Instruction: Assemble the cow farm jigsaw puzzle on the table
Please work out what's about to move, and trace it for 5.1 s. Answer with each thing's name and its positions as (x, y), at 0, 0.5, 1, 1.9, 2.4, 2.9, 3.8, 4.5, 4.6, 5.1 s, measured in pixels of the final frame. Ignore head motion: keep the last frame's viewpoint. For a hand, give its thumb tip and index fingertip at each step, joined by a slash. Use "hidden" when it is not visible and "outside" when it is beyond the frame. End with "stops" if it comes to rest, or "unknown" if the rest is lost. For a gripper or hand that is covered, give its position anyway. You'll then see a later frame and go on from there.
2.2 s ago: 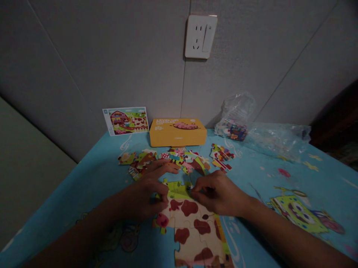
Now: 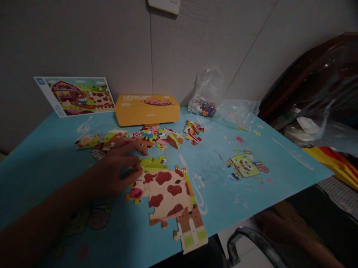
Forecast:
brown and green puzzle piece with yellow spot: (114, 138) (114, 138) (114, 138) (117, 142) (140, 147) (157, 154) (151, 143) (160, 152) (160, 152) (159, 163)
left hand: (138, 167)/(137, 174) (138, 168)/(137, 176) (138, 159)/(144, 145) (123, 146)/(117, 135) (137, 157)/(139, 129) (142, 162)/(149, 139) (140, 151)/(140, 147) (143, 157)/(146, 149) (145, 160)/(146, 153) (144, 160)/(145, 165)

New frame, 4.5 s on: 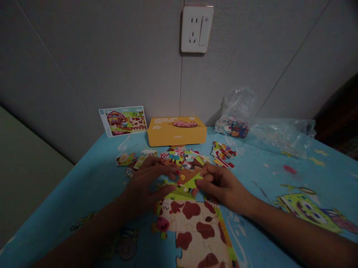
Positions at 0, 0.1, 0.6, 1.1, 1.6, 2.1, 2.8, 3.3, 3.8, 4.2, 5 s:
brown and green puzzle piece with yellow spot: (189, 179) (189, 180) (188, 193) (188, 202) (189, 191) (192, 179) (192, 181) (187, 191) (185, 189) stops
left hand: (172, 183)/(175, 175) (173, 186)/(175, 179) (173, 187)/(174, 193) (174, 196)/(171, 203) (172, 192)/(173, 193) (163, 172)/(163, 173) (171, 189)/(175, 174) (174, 192)/(180, 183) (171, 188)/(180, 177) (169, 186)/(170, 185) (170, 187)/(173, 186)
right hand: (195, 181)/(200, 183) (195, 181)/(200, 183) (191, 208)/(211, 207) (192, 196)/(208, 206) (195, 187)/(210, 199) (199, 177)/(209, 191) (198, 177)/(201, 182) (195, 191)/(198, 195) (195, 190)/(196, 191) (196, 188)/(190, 178) (196, 189)/(191, 183)

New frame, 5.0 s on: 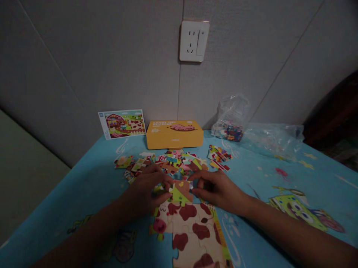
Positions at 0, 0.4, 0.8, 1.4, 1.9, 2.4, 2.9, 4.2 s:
brown and green puzzle piece with yellow spot: (181, 191) (182, 191) (183, 191) (183, 186) (183, 188) (181, 189) (186, 185) (187, 182)
blue and green patterned puzzle piece: hidden hidden hidden hidden hidden (173, 161) (173, 161) (153, 149)
left hand: (167, 189)/(171, 188) (170, 190)/(169, 190) (171, 190)/(171, 191) (172, 188)/(172, 192) (167, 185)/(169, 185) (168, 187)/(168, 190) (159, 167)/(160, 150) (146, 155)/(143, 149)
right hand: (193, 191)/(187, 185) (193, 190)/(188, 184) (193, 190)/(189, 184) (195, 187)/(190, 188) (194, 190)/(191, 190) (191, 190)/(194, 194) (193, 185)/(199, 192) (196, 182)/(203, 188)

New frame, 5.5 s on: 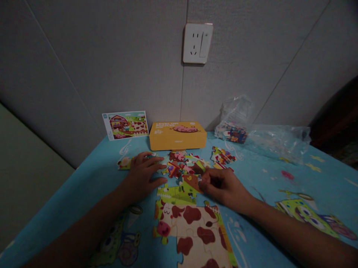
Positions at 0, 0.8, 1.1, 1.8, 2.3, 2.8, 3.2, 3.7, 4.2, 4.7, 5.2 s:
brown and green puzzle piece with yellow spot: (191, 184) (191, 184) (191, 183) (188, 187) (188, 188) (191, 189) (190, 191) (188, 193) (170, 159) (167, 157) (167, 157)
puzzle piece with brown and green stripes: (200, 167) (200, 167) (200, 167) (200, 167) (200, 167) (200, 167) (200, 167) (200, 167) (200, 167) (200, 169) (186, 196)
left hand: (163, 177)/(165, 169) (155, 161)/(158, 160) (158, 166)/(162, 164) (175, 188)/(177, 189) (174, 187)/(176, 187) (174, 187)/(176, 187) (172, 189)/(178, 180) (174, 194)/(183, 188) (160, 165)/(157, 164) (156, 167)/(156, 154) (175, 197)/(185, 176)
right hand: (199, 184)/(206, 191) (199, 184)/(205, 191) (199, 185)/(205, 191) (196, 186)/(202, 194) (194, 189)/(201, 195) (196, 186)/(206, 195) (195, 189)/(206, 198) (197, 195)/(204, 200) (203, 173)/(202, 166) (207, 173)/(198, 172) (198, 198)/(191, 195)

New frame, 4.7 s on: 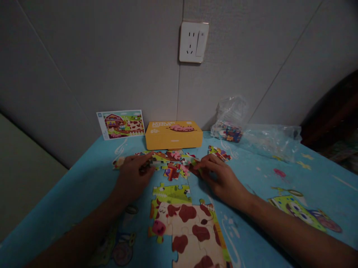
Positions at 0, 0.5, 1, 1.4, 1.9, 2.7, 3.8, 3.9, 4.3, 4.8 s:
puzzle piece with brown and green stripes: (196, 167) (182, 194) (181, 192) (182, 194) (183, 196) (203, 154) hidden hidden hidden hidden
pale blue and green puzzle piece: hidden (192, 159) (192, 159) (192, 159) (192, 159) (192, 159) (198, 155) stops
left hand: (151, 166)/(152, 154) (171, 196)/(180, 175) (170, 193)/(174, 186) (171, 200)/(170, 192) (170, 198)/(171, 192) (159, 171)/(162, 171) (157, 170)/(160, 171) (157, 170)/(160, 171) (158, 171)/(161, 173) (163, 176)/(164, 179)
right hand: (202, 171)/(194, 171) (193, 196)/(186, 193) (195, 193)/(183, 189) (195, 195)/(184, 191) (191, 197)/(184, 190) (211, 161)/(205, 157) (202, 161)/(204, 159) (202, 161)/(203, 158) (191, 184)/(183, 171) (188, 189)/(179, 170)

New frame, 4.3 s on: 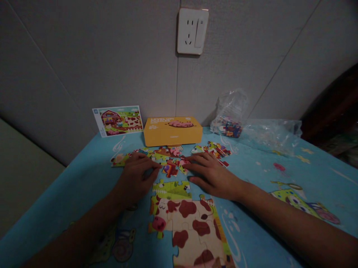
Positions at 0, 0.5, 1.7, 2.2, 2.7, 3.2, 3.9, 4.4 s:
puzzle piece with brown horse: hidden hidden hidden hidden hidden (141, 157) (153, 151) (182, 179)
cream and brown puzzle piece: hidden hidden hidden hidden hidden hidden (136, 153) (174, 196)
left hand: (157, 168)/(160, 169) (162, 172)/(163, 175) (142, 157)/(136, 153) (140, 156)/(135, 150) (141, 158)/(137, 151) (145, 160)/(143, 151) (150, 158)/(152, 149) (174, 187)/(179, 167)
right hand: (191, 180)/(182, 167) (187, 186)/(178, 166) (197, 166)/(193, 164) (197, 166)/(194, 165) (197, 166)/(195, 166) (197, 165)/(194, 166) (193, 167)/(189, 161) (188, 179)/(184, 171)

